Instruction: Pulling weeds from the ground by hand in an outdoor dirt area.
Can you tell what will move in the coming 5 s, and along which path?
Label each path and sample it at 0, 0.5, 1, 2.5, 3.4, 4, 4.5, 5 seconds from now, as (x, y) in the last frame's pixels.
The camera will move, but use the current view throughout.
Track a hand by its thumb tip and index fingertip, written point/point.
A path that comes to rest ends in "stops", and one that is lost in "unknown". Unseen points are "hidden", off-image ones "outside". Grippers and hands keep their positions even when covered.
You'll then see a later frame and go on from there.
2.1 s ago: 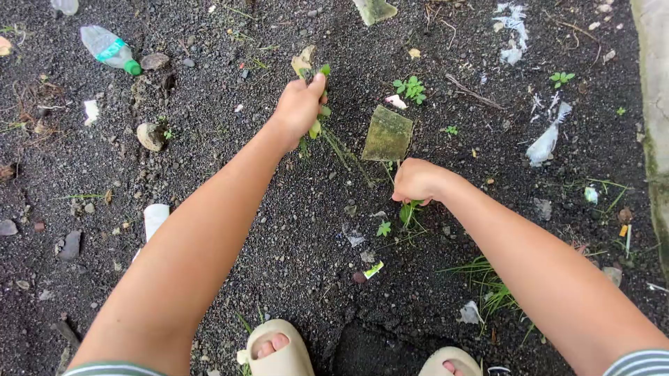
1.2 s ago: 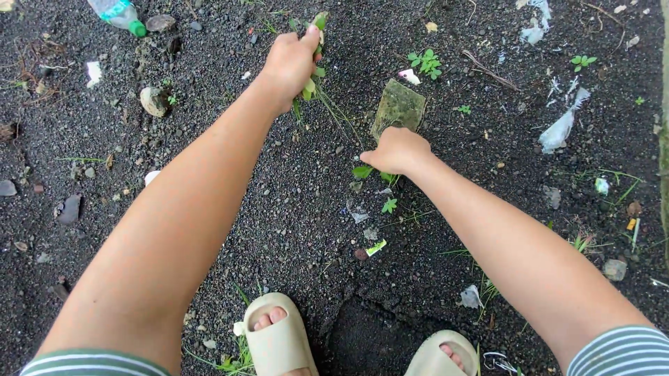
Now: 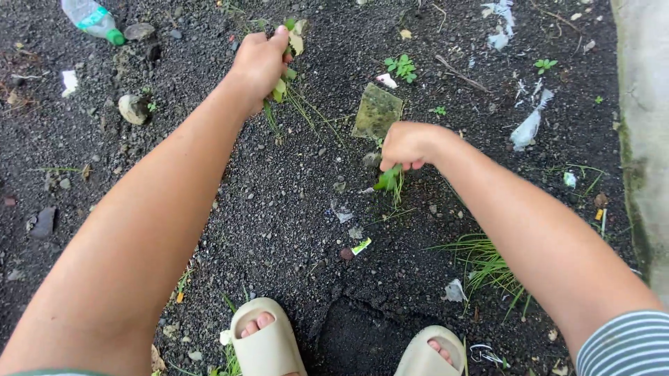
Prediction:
bunch of green weeds: (282, 73) (284, 70) (265, 87) (351, 77) (533, 151) (530, 148) (490, 136) (479, 138)
small broad-leaved weed: (390, 180) (423, 74) hidden hidden hidden hidden hidden hidden
thin grass sprig: (585, 173) (585, 173) (585, 173) (585, 173) (585, 173) (619, 169) (564, 158) (575, 148)
left hand: (285, 29)/(287, 54) (284, 24)/(286, 56) (264, 49)/(269, 71) (353, 49)/(368, 65) (557, 115)/(550, 137) (552, 114)/(545, 136) (505, 104)/(501, 125) (494, 107)/(492, 127)
right hand: (386, 168)/(394, 168) (425, 57)/(432, 51) (396, 81)/(394, 67) (360, 88)/(366, 53) (600, 208)/(597, 199) (608, 174)/(603, 170) (558, 172)/(563, 171) (574, 168)/(570, 166)

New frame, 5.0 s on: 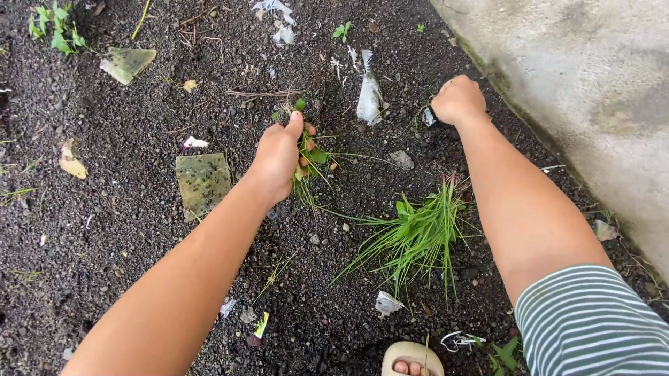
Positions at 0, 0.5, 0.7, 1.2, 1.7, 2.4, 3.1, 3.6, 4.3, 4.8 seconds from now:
bunch of green weeds: (306, 151) (299, 159) (302, 155) (254, 191) (171, 230) (63, 284) (40, 364) outside outside outside
thin grass sprig: (426, 88) (426, 74) (415, 109) (401, 105) (128, 171) hidden hidden hidden hidden hidden
left hand: (297, 115)/(310, 134) (289, 121)/(304, 141) (291, 119)/(305, 139) (243, 152)/(259, 174) (141, 202)/(173, 213) (15, 271)/(39, 275) outside/(19, 359) outside outside outside
right hand: (444, 102)/(442, 101) (433, 80)/(432, 77) (424, 119)/(423, 116) (411, 111)/(414, 107) (156, 168)/(155, 165) (43, 251)/(22, 253) (97, 169)/(98, 163) (51, 255)/(69, 237) outside/(93, 370) outside

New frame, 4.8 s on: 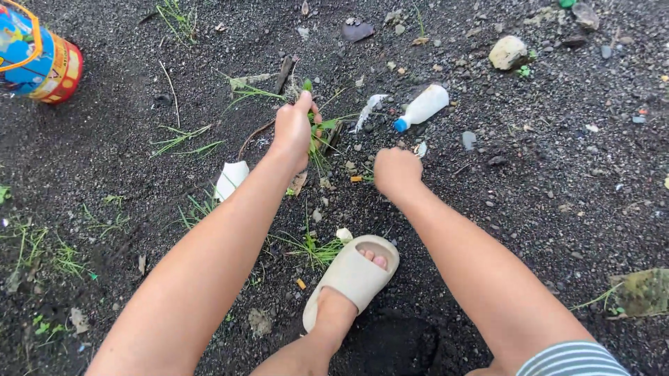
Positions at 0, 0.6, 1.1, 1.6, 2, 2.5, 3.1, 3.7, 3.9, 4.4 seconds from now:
bunch of green weeds: (316, 127) (332, 128) (419, 102) outside outside hidden outside outside outside outside
small grass tuft: (369, 173) (383, 175) (441, 58) hidden hidden hidden hidden hidden hidden hidden
left hand: (306, 93)/(313, 112) (326, 92)/(333, 115) (417, 84)/(417, 107) outside/(560, 31) outside unknown
right hand: (387, 171)/(387, 170) (399, 163)/(407, 163) (448, 88)/(441, 96) outside outside outside outside outside outside outside

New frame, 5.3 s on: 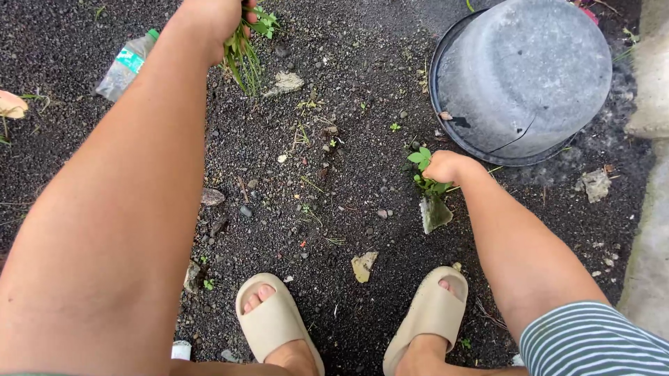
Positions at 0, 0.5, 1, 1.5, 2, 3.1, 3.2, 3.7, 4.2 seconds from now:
bunch of green weeds: (241, 44) (245, 46) (246, 47) (233, 49) (205, 68) (242, 48) (228, 48) (160, 49) (165, 27)
large weed with lobed leaves: (424, 169) (450, 123) (414, 171) (368, 121) (297, 141) (244, 30) hidden hidden hidden
left hand: outside/(250, 8) outside/(254, 10) outside/(254, 12) outside/(242, 12) (196, 9)/(202, 26) outside/(261, 3) outside outside/(142, 20) outside/(136, 4)
right hand: (425, 175)/(431, 175) (434, 125)/(434, 130) (424, 188)/(431, 181) (356, 132)/(365, 136) (315, 152)/(322, 147) (247, 42)/(240, 20) (241, 42)/(218, 6) (335, 75)/(331, 67) (274, 82)/(271, 77)

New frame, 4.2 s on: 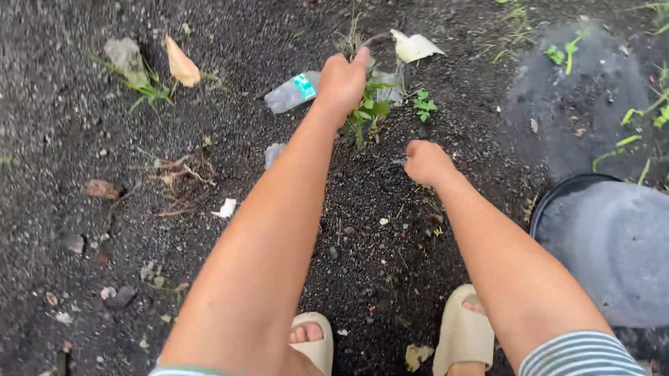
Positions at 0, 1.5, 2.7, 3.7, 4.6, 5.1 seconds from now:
bunch of green weeds: (366, 96) (253, 115) (128, 207) (120, 141) outside outside
small leafy green weed: (423, 104) (423, 99) (319, 158) hidden hidden hidden
left hand: (365, 49)/(352, 68) (250, 73)/(250, 99) (95, 164)/(113, 191) (83, 89)/(119, 88) unknown
right hand: (414, 166)/(409, 158) (419, 107)/(434, 107) (323, 153)/(323, 155) (80, 120)/(73, 118) (168, 281)/(162, 281) (198, 279)/(200, 274)

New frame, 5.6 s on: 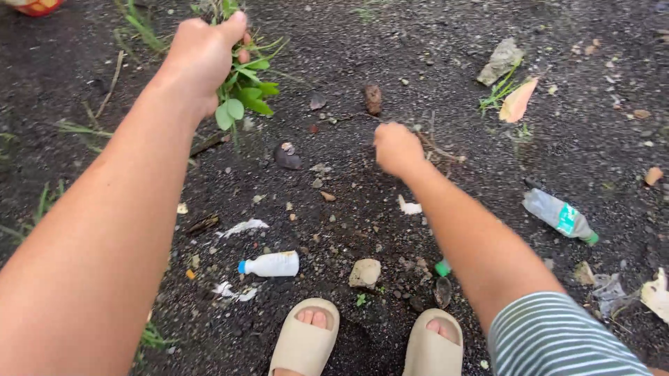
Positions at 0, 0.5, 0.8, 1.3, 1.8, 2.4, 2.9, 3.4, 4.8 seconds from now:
bunch of green weeds: (243, 78) (309, 90) (278, 102) (263, 110) (274, 101) (247, 112) (282, 89) (260, 106) (129, 106)
long-bladed grass clump: (499, 93) (499, 93) (513, 91) (503, 112) (455, 96) (422, 98) (322, 66) hidden hidden
left hand: (242, 18)/(246, 42) (319, 44)/(317, 66) (291, 55)/(289, 77) (272, 63)/(271, 84) (285, 59)/(283, 80) (261, 66)/(259, 89) (287, 53)/(300, 73) (244, 61)/(255, 82) (91, 44)/(115, 69)
right hand: (382, 145)/(383, 144) (465, 111)/(466, 112) (477, 116)/(480, 108) (481, 123)/(487, 117) (455, 100)/(452, 102) (424, 109)/(425, 110) (293, 78)/(289, 71) (461, 107)/(460, 95) (457, 56)/(457, 54)

